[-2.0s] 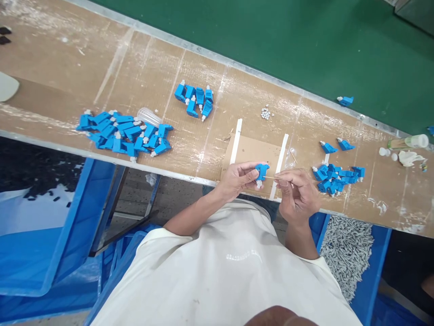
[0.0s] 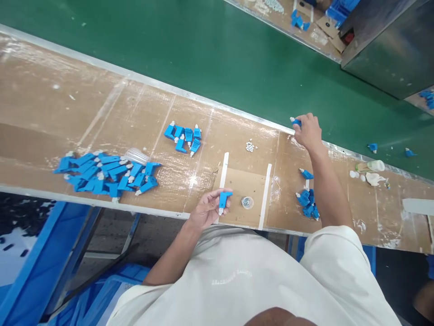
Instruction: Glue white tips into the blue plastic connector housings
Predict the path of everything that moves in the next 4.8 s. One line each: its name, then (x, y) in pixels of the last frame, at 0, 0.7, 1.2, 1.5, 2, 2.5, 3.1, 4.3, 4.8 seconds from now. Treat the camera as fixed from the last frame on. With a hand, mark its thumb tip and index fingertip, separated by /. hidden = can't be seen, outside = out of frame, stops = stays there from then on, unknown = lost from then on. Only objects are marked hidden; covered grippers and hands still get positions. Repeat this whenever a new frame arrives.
blue connector housing with white tip: (223, 200) (224, 201) (224, 203) (238, 199) (248, 200) (249, 205) (249, 210) (248, 213) (145, 125)
blue connector housing with white tip: (296, 122) (288, 149) stops
left hand: (221, 201)/(229, 194) (221, 203)/(229, 194) (222, 205)/(226, 195) (236, 199)/(242, 185) (247, 200)/(249, 183) (247, 207)/(250, 188) (251, 199)/(248, 205) (256, 206)/(251, 209) (155, 127)/(156, 126)
right hand: (291, 126)/(290, 126) (256, 147)/(253, 150) (260, 155)/(255, 154) (267, 189)/(261, 181) (260, 212)/(258, 204) (255, 213)/(255, 209) (255, 212)/(252, 211) (251, 223)/(258, 216) (265, 200)/(266, 199)

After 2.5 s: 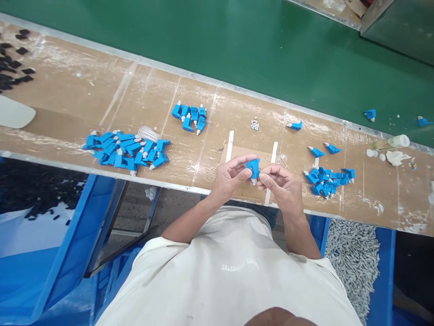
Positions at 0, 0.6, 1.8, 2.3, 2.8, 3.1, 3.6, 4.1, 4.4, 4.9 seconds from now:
blue connector housing with white tip: (254, 168) (254, 175) (253, 179) (156, 103) (177, 110) stops
blue connector housing with white tip: (370, 114) (370, 114) (370, 114) (370, 114) (370, 114) (348, 100) (330, 109) (251, 160) (232, 165) (230, 163)
left hand: (252, 171)/(256, 158) (257, 169)/(254, 175) (261, 174)/(257, 179) (165, 106)/(166, 107) unknown
right hand: (260, 176)/(261, 176) (260, 177)/(258, 177) (256, 187)/(264, 184) (272, 171)/(273, 172) (329, 134)/(332, 141) (343, 97)/(347, 98) (321, 113)/(311, 118) (284, 171)/(276, 171) (255, 174)/(255, 170) (255, 175)/(252, 175)

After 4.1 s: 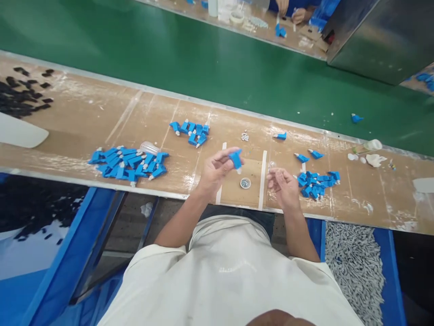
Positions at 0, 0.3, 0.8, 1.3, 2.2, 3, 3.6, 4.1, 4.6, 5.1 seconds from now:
blue connector housing with white tip: (236, 159) (225, 169) (224, 168) (225, 167) (245, 177) (244, 178) (240, 179) (229, 173) stops
left hand: (237, 162)/(240, 151) (224, 169)/(227, 163) (223, 169)/(226, 163) (224, 168)/(227, 164) (244, 177)/(248, 179) (242, 177)/(248, 178) (239, 179)/(247, 177) (226, 174)/(235, 171) (221, 176)/(231, 174) (223, 175)/(235, 172)
right hand: (270, 172)/(264, 174) (246, 179)/(246, 176) (246, 179)/(243, 180) (248, 177)/(247, 178) (263, 178)/(261, 177) (258, 179)/(254, 180) (263, 174)/(263, 174) (253, 173)/(250, 170) (250, 131)/(245, 133) (248, 126)/(248, 132)

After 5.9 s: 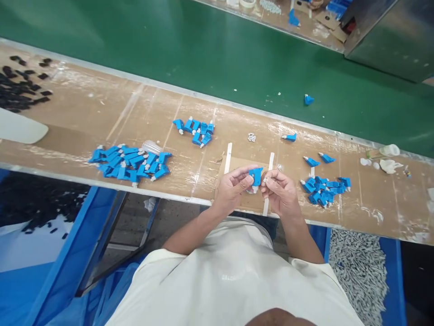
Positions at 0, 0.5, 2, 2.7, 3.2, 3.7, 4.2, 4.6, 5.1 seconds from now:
blue connector housing with white tip: (256, 177) (253, 177) (252, 188) (253, 194) (239, 180) (179, 125) hidden hidden hidden
blue connector housing with white tip: (308, 100) (308, 100) (308, 100) (308, 100) (308, 100) (308, 100) (308, 100) (246, 63) (241, 65)
left hand: (253, 177)/(256, 168) (253, 178)/(254, 170) (256, 185)/(254, 188) (252, 195)/(255, 188) (234, 176)/(236, 171) (179, 117)/(174, 115) (199, 178)/(200, 175) (204, 177)/(207, 175) (207, 177)/(209, 176)
right hand: (266, 179)/(264, 181) (262, 182)/(260, 183) (254, 198)/(258, 192) (258, 203)/(263, 195) (275, 191)/(280, 189) (290, 188)/(294, 191) (261, 99)/(262, 91) (259, 85)/(254, 85) (255, 91)/(255, 77)

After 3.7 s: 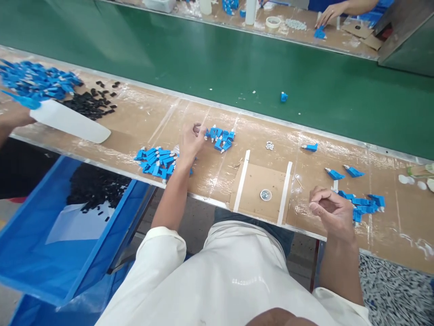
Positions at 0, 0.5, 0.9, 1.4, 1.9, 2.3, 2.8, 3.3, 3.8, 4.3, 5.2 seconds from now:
blue connector housing with white tip: (283, 97) (283, 97) (261, 73) (258, 76) (201, 69) (253, 203) (271, 272) (245, 230) (240, 198) (235, 187) (236, 186)
left hand: (206, 127)/(202, 125) (217, 182)/(219, 180) (222, 181)/(225, 180) (225, 182)/(227, 181) (222, 178)/(226, 176) (255, 191)/(262, 184) (253, 203)/(252, 199) (240, 192)/(238, 193) (237, 184)/(235, 186) stops
right hand: (308, 201)/(313, 204) (282, 111)/(283, 104) (280, 98)/(275, 98) (276, 104)/(277, 92) (255, 114)/(254, 114) (255, 192)/(250, 187) (273, 200)/(273, 189) (268, 190)/(266, 188) (265, 190)/(265, 191) (262, 190)/(263, 185) (272, 191)/(271, 194)

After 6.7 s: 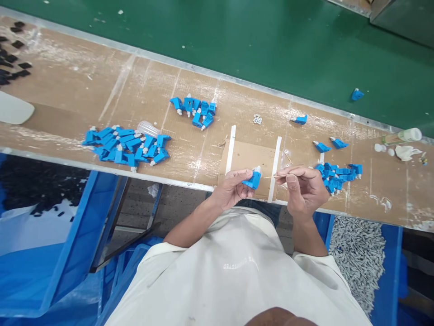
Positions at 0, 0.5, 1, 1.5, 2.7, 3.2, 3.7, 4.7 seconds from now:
blue connector housing with white tip: (254, 179) (254, 182) (254, 183) (247, 183) (237, 175) (239, 166) (253, 172) (253, 175)
thin wooden glue stick: (271, 177) (268, 178) (267, 180) (283, 174) hidden hidden hidden hidden
left hand: (256, 171)/(251, 180) (255, 174)/(250, 183) (257, 175)/(249, 185) (251, 174)/(249, 181) (237, 167)/(238, 169) (240, 157)/(238, 159) (255, 163)/(251, 166) (255, 167)/(253, 171)
right hand: (289, 176)/(288, 175) (282, 181)/(281, 177) (278, 182)/(277, 180) (296, 174)/(296, 173) (263, 126)/(260, 130) (268, 150)/(267, 150) (265, 168)/(264, 166) (264, 170)/(262, 172)

